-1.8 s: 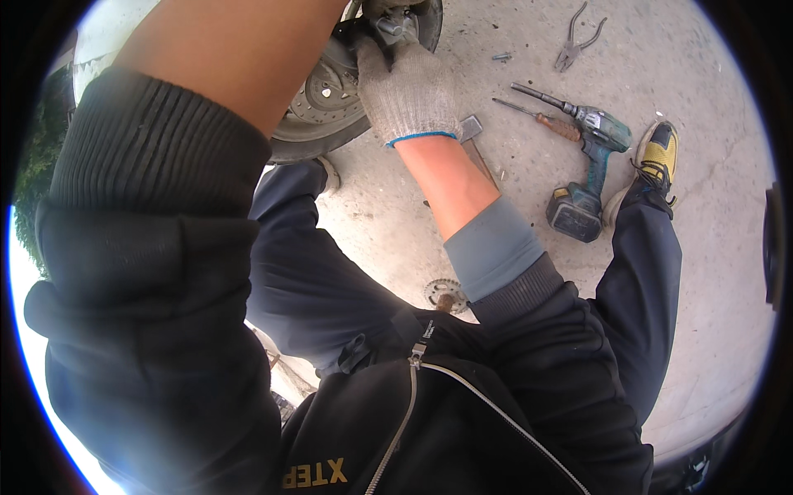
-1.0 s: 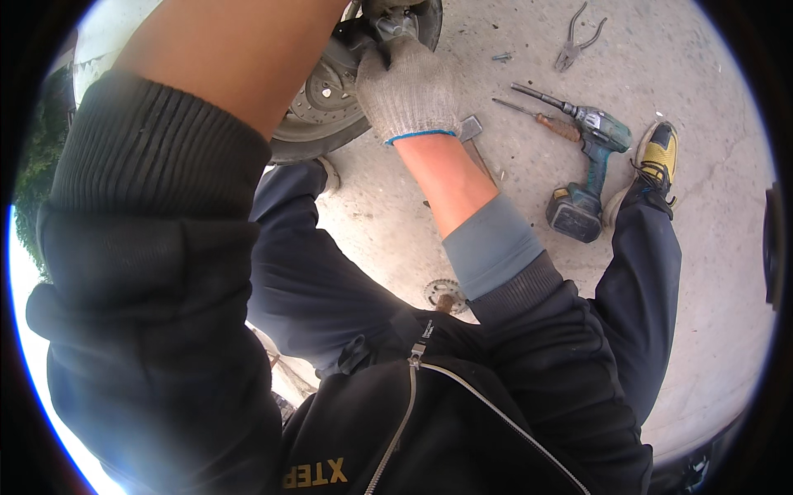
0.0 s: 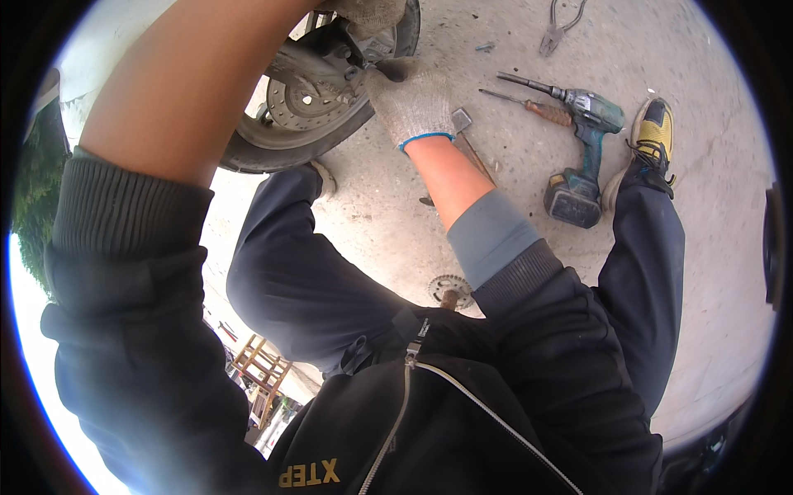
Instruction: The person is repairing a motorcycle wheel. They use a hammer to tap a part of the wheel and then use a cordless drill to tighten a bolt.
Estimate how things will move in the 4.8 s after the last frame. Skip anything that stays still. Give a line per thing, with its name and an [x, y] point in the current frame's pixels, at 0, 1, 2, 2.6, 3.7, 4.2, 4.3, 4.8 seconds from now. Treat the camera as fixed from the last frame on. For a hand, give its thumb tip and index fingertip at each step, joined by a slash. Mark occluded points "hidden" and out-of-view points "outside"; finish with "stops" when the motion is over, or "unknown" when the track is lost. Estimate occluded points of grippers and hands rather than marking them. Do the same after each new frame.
silver brake caliper: hidden [383, 40] hidden [368, 37] [368, 37] [365, 25] [369, 7] hidden
small steel bolt: [484, 47] [484, 47] [484, 47] [482, 45] [353, 73] hidden hidden hidden
right hand: [370, 74]/[380, 74] [364, 79]/[378, 73] [517, 110]/[520, 104] [497, 54]/[491, 42] [360, 88]/[387, 87] [334, 46]/[369, 11] [334, 28]/[368, 7] outside

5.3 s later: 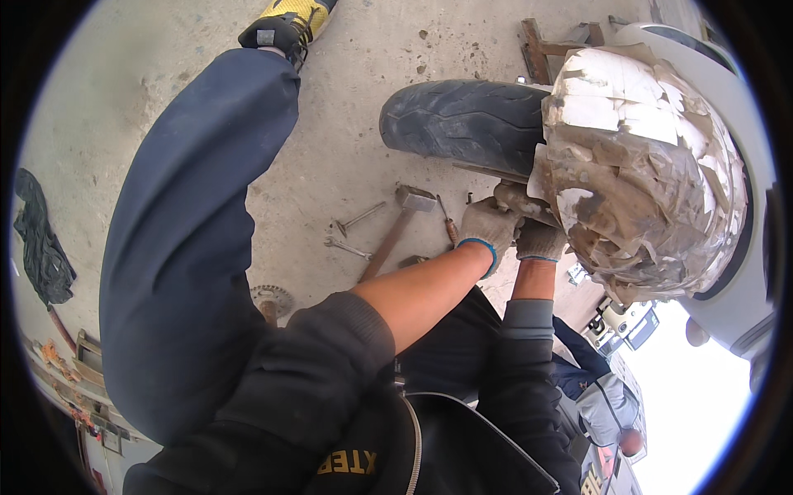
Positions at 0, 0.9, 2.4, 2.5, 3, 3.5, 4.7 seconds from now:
teal cordless impact wrench: [462, 257] [462, 257] [462, 257] [462, 257] [462, 257] [462, 257] [448, 240]
left hand: [524, 212]/[518, 213] [513, 214]/[508, 208] [528, 193]/[537, 177] [528, 188]/[534, 169] [540, 200]/[541, 179] [541, 181]/[545, 161] [548, 228]/[555, 218]
right hand: [537, 193]/[540, 185] [537, 195]/[542, 184] [498, 176]/[476, 167] [501, 182]/[484, 171] [500, 183]/[485, 168] [501, 176]/[479, 165] [429, 246]/[425, 243]

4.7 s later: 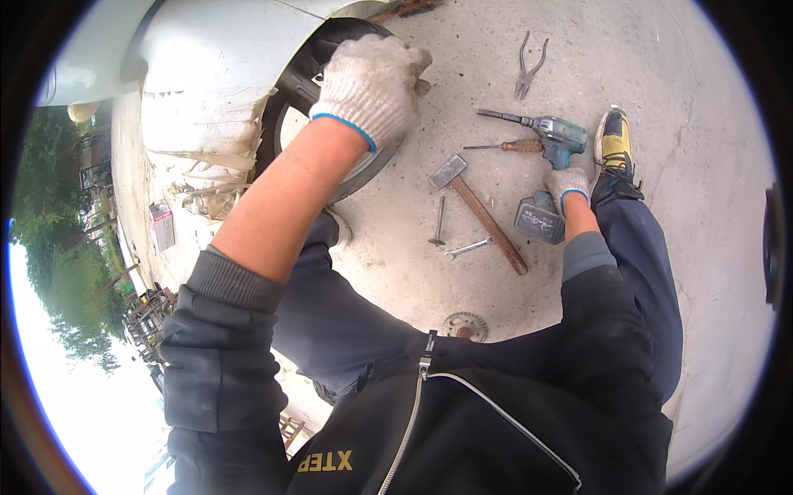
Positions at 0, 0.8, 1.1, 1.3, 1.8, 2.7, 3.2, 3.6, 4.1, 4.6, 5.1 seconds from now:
teal cordless impact wrench: [559, 152] [469, 246] [464, 218] [461, 215] [444, 226] [452, 218] [457, 215] [465, 209] [465, 201] [472, 197] [470, 195]
left hand: [412, 81]/[416, 62] [411, 162]/[425, 162] [411, 131]/[420, 135] [409, 132]/[415, 136] [403, 134]/[411, 136] [403, 129]/[412, 132] [402, 128]/[411, 131] [397, 117]/[411, 118] [398, 112]/[412, 114] stops
right hand: [552, 176]/[558, 176] [468, 231]/[467, 203] [462, 229]/[464, 205] [456, 228]/[459, 206] [446, 218]/[439, 197] [451, 228]/[450, 211] [453, 229]/[456, 209] [459, 214]/[460, 191] [462, 212]/[461, 188] [466, 202]/[465, 182] [457, 204]/[459, 182]

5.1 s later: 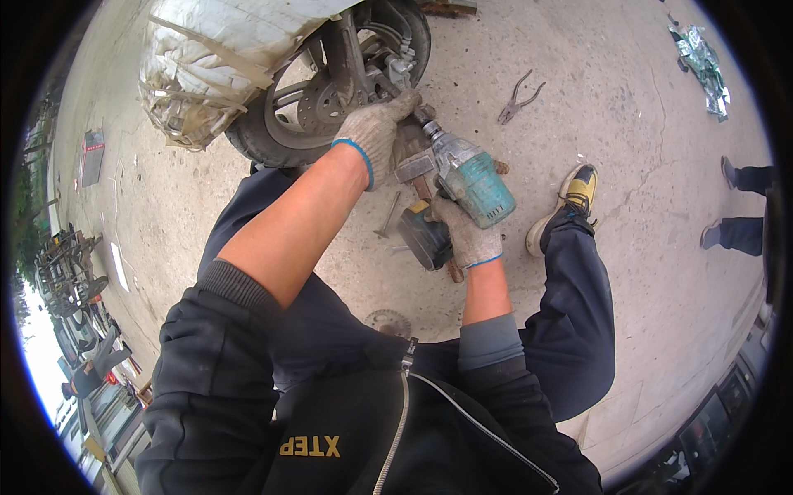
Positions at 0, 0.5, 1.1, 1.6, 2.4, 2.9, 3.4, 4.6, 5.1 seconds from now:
teal cordless impact wrench: [467, 194] [465, 196] [466, 195] [466, 195] [466, 194] [461, 206] [453, 208] [458, 203] [461, 202]
left hand: [412, 92]/[424, 100] [411, 92]/[421, 100] [412, 93]/[422, 101] [412, 94]/[424, 103] [417, 95]/[428, 105] [412, 118]/[421, 125] [408, 119]/[415, 129] [273, 123]/[244, 111] [284, 134]/[247, 117]
right hand: [430, 200]/[436, 180] [435, 203]/[439, 182] [429, 203]/[435, 182] [425, 201]/[431, 179] [436, 202]/[442, 178] [437, 210]/[441, 189] [425, 216]/[428, 195] [427, 213]/[432, 185] [431, 208]/[436, 185]

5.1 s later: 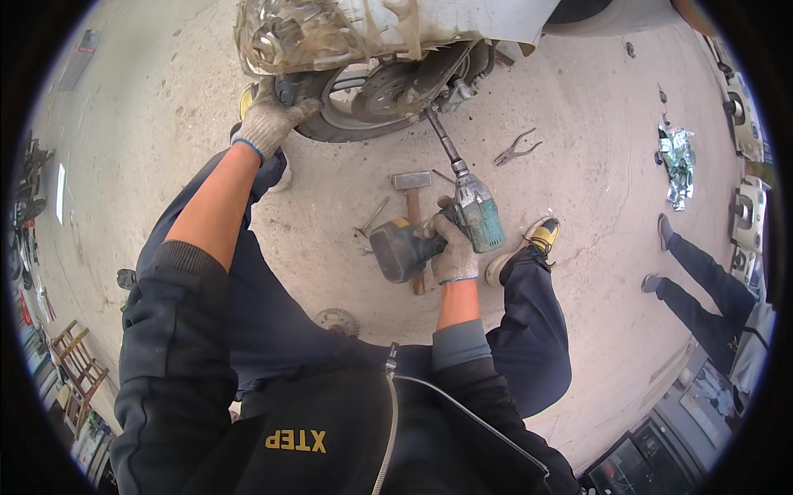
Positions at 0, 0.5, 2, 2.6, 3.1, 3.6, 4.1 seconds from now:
teal cordless impact wrench: [461, 223] [470, 235] [455, 239] [443, 233] [439, 243] [432, 248] [431, 249]
left hand: [316, 103]/[278, 70] [358, 70]/[337, 40] [322, 88]/[309, 61] unknown
right hand: [434, 221]/[441, 201] [462, 225]/[461, 210] [432, 236]/[440, 219] [420, 231]/[425, 216] [414, 236]/[419, 222] [405, 245]/[416, 227] [403, 245]/[414, 228]

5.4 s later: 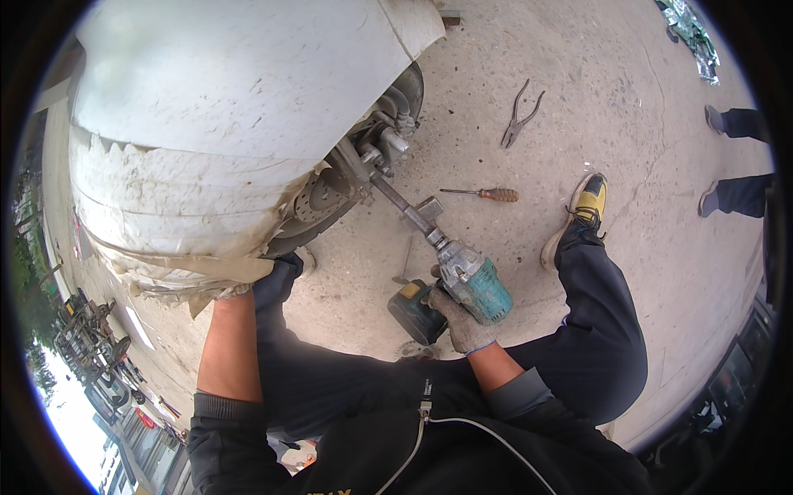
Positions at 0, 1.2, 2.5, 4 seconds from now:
right hand: [429, 290]/[422, 275] [429, 291]/[423, 275] [432, 285]/[439, 262] [432, 286]/[437, 262]

